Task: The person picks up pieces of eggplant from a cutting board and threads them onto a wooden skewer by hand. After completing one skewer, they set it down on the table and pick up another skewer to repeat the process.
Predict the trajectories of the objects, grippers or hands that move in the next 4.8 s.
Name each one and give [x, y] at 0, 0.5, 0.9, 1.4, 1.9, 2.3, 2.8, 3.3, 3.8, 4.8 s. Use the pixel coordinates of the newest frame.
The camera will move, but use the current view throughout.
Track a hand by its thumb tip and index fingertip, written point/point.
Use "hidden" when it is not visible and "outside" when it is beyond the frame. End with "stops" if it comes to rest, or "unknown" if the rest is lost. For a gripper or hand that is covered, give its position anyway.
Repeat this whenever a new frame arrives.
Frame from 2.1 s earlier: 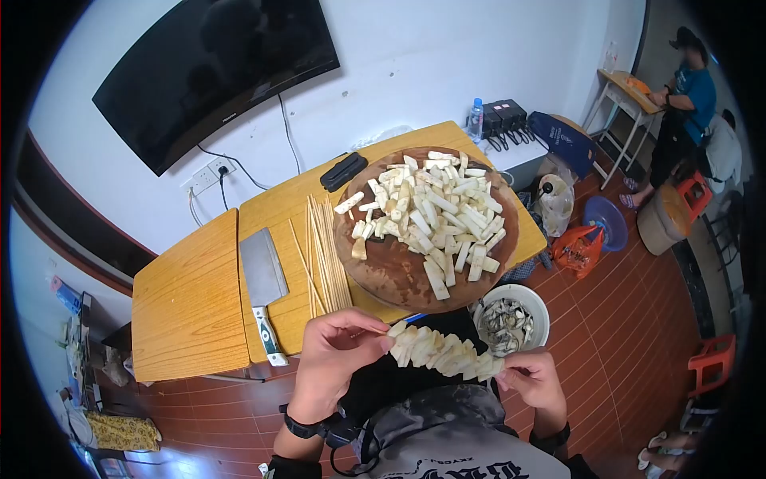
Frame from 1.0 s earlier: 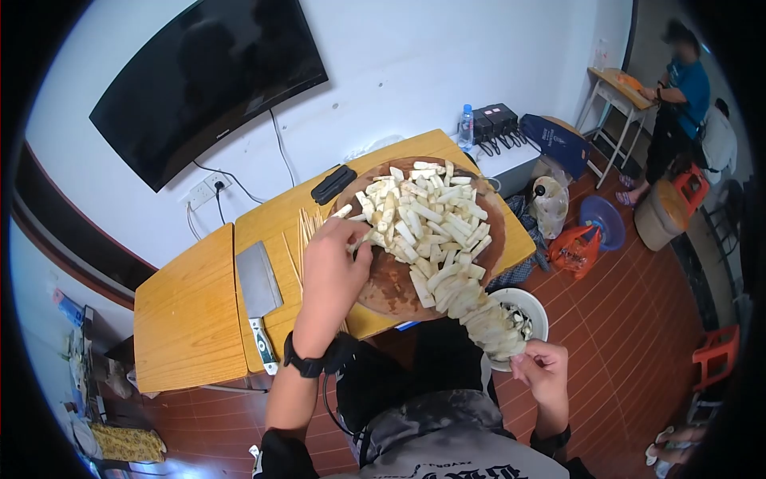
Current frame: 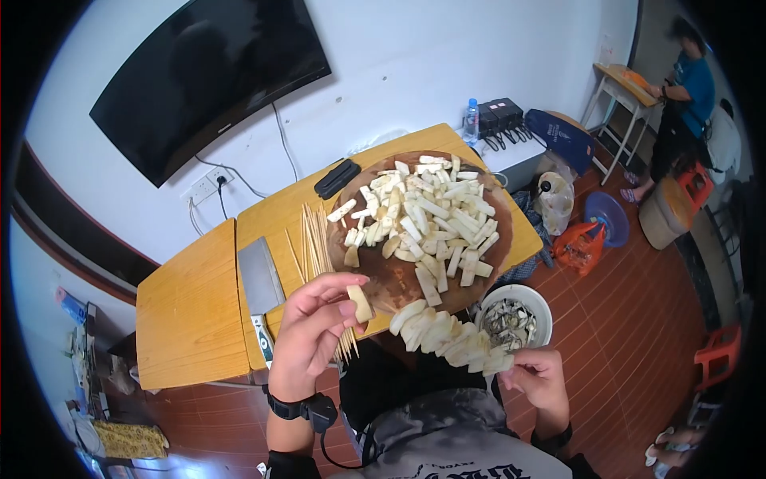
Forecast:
wooden skewer full of eggplant pieces: [449, 338] [421, 350] [423, 350] [424, 351] [428, 355] [430, 358] [429, 361] [454, 329] [461, 314] [425, 347]
short pale eggplant piece: [359, 303] [341, 316] [340, 315] [341, 317] [353, 327] [359, 334] [368, 343] [408, 301] [416, 281] [374, 326]
small tapered eggplant piece: [391, 245] [391, 245] [391, 245] [391, 245] [391, 245] [391, 245] [391, 245] [391, 245] [391, 244] [321, 339]
pale eggplant slice: [407, 315] [377, 333] [377, 334] [380, 336] [384, 340] [386, 346] [390, 349] hidden hidden hidden
left hand: [346, 306]/[358, 277] [332, 325]/[338, 300] [335, 326]/[338, 303] [339, 333]/[334, 304] [352, 342]/[341, 309] [358, 350]/[349, 318] [368, 360]/[359, 327] [356, 300]/[357, 278] [392, 254]/[388, 243] [317, 348]/[318, 330]
right hand: [505, 369]/[500, 371] [483, 373]/[476, 375] [483, 375]/[477, 375] [484, 375]/[478, 376] [488, 374]/[483, 375] [490, 374]/[486, 376] [493, 373]/[490, 374] [509, 359]/[504, 365] [509, 358]/[503, 361] [486, 370]/[482, 373]

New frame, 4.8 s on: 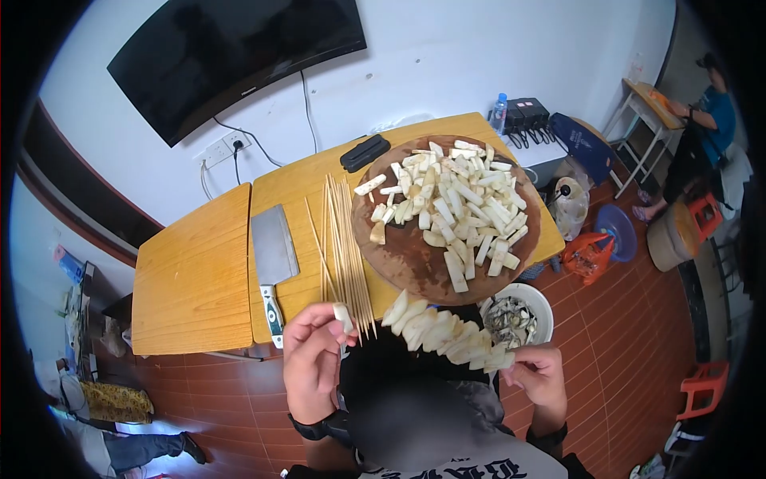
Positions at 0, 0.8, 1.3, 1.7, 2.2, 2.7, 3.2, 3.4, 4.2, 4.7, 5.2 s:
wooden skewer full of eggplant pieces: [445, 334] [429, 352] [429, 353] [430, 357] [433, 358] [432, 355] [384, 284] [359, 267] [286, 251] [291, 250] [295, 248]
short pale eggplant piece: [395, 308] [374, 334] [374, 336] [374, 341] hidden hidden hidden hidden hidden hidden hidden
small tapered eggplant piece: [342, 317] [356, 324] [356, 327] [362, 335] [371, 338] [373, 334] [333, 234] [307, 202] [255, 192] [284, 204] [292, 208]
left hand: [338, 327]/[340, 307] [353, 339]/[354, 314] [352, 339]/[354, 319] [360, 350]/[357, 331] [366, 352]/[366, 331] [362, 346]/[364, 320] [423, 360]/[427, 332] [421, 351]/[425, 333] [324, 324]/[325, 312] [298, 300]/[303, 294] [302, 310]/[303, 297]
right hand: [505, 364]/[500, 366] [498, 372]/[492, 373] [498, 373]/[492, 374] [498, 373]/[494, 376] [501, 374]/[497, 375] [499, 373]/[495, 373] [451, 358]/[441, 351] [418, 346]/[410, 341] [332, 334]/[339, 318] [344, 344]/[350, 334] [362, 343]/[366, 335]

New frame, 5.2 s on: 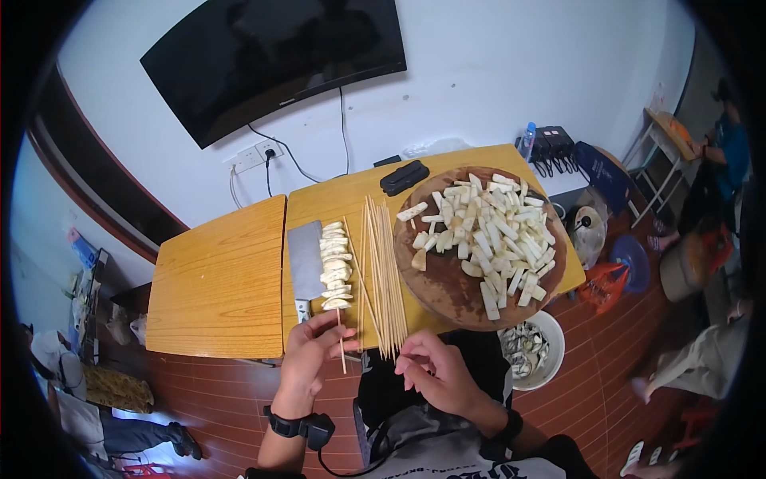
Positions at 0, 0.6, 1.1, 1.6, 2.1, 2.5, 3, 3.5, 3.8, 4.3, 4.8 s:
thin wooden skewer: [360, 277] [360, 276] [360, 243] [300, 118] [316, 129] [334, 130] [340, 166] [387, 197] [466, 285] [492, 253] [574, 255]
left hand: [341, 328]/[341, 315] [371, 329]/[366, 328] [363, 298]/[356, 302] [330, 183]/[328, 194] [345, 197]/[342, 208] [359, 198]/[356, 210] [378, 204]/[366, 208] [402, 258]/[402, 259] [451, 348]/[456, 341] [457, 312]/[454, 304] [481, 304]/[473, 297]
right hand: [402, 363]/[405, 355] [425, 360]/[429, 353] [409, 416]/[402, 415] [356, 443]/[342, 440] [344, 441]/[334, 432] [347, 444]/[336, 427] [350, 446]/[339, 429] [390, 444]/[379, 437] [453, 379]/[439, 368] [501, 360]/[490, 353] [551, 360]/[545, 345]

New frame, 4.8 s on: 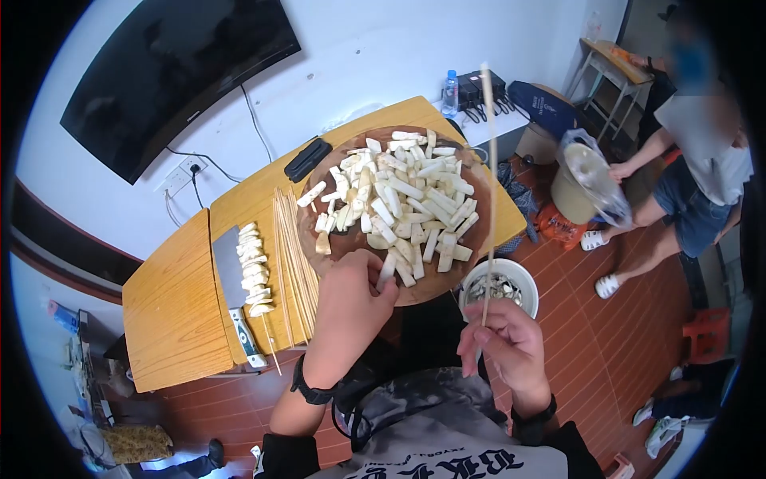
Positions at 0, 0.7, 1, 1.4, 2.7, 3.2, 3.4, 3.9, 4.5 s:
thin wooden skewer: [493, 204] [369, 293] [382, 311] [392, 331] [469, 348] [431, 359] [429, 354] [413, 328] [426, 301]
long white eggplant strip: [387, 271] [317, 289] [293, 293] [285, 294] [298, 299] [297, 288] [299, 286] [301, 292] [293, 298]
left hand: [390, 280]/[379, 273] [315, 293]/[321, 282] [292, 301]/[291, 288] [282, 302]/[276, 288] [294, 310]/[290, 295] [281, 307]/[286, 285] [282, 301]/[295, 277] [283, 302]/[297, 285] [281, 305]/[286, 298]
right hand: [481, 333]/[470, 316] [451, 340]/[436, 336] [447, 345]/[434, 336] [440, 350]/[432, 349] [466, 359]/[447, 350] [486, 370]/[432, 351] [482, 367]/[451, 354] [462, 382]/[443, 351] [452, 405]/[414, 361]

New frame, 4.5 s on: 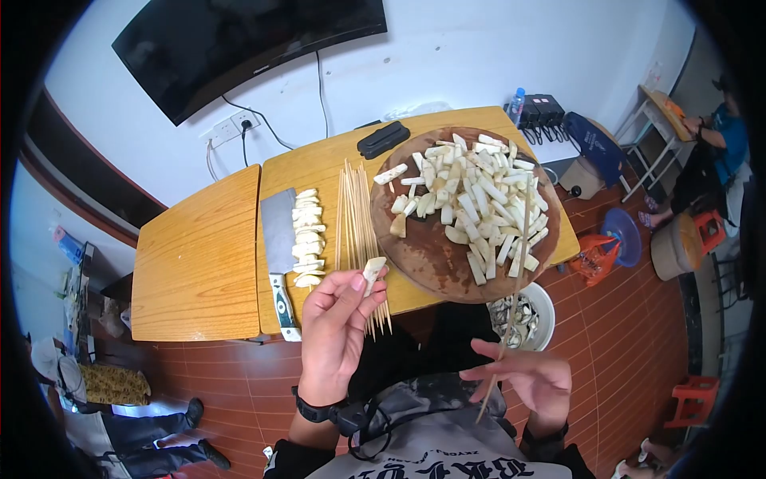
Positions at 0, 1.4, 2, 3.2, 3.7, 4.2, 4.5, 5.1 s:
thin wooden skewer: [516, 299] [436, 338] [437, 338] [442, 342] [443, 341] [438, 334] [436, 330] [427, 314]
long white eggplant strip: [372, 274] [369, 276] [377, 281] [390, 290] [395, 291] [423, 309] [436, 315] [458, 330]
left hand: [356, 280]/[363, 273] [355, 288]/[359, 270] [362, 292]/[366, 275] [370, 300]/[379, 282] [374, 303]/[385, 285] [402, 318]/[411, 302] [414, 327]/[422, 310] [436, 341]/[442, 328]
right hand: [520, 403]/[495, 356] [485, 369]/[468, 358] [484, 369]/[469, 357] [488, 368]/[471, 357] [487, 369]/[473, 355] [485, 369]/[471, 354] [477, 365]/[473, 356] [467, 354]/[481, 343]

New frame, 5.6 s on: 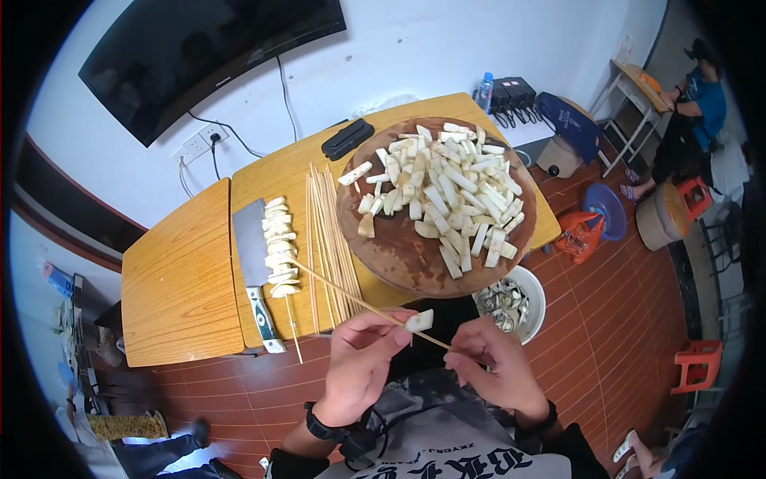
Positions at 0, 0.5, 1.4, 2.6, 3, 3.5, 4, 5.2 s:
thin wooden skewer: [383, 315] [365, 322] [293, 277] [201, 190] [206, 209] [207, 202] [201, 208] [434, 264]
long white eggplant strip: [418, 322] [425, 336] [341, 286] [212, 177] [231, 190] [245, 190] [260, 205] [472, 304]
left hand: [402, 340]/[399, 323] [412, 352]/[411, 330] [382, 309]/[380, 295] [295, 194]/[306, 168] [329, 206]/[315, 181] [327, 212]/[334, 192] [331, 227]/[322, 208] [370, 233]/[357, 233]
right hand: [453, 356]/[457, 340] [461, 351]/[457, 349] [435, 387]/[430, 381] [342, 435]/[330, 424] [342, 433]/[328, 418] [344, 432]/[329, 417] [365, 427]/[347, 423] [496, 337]/[488, 330]

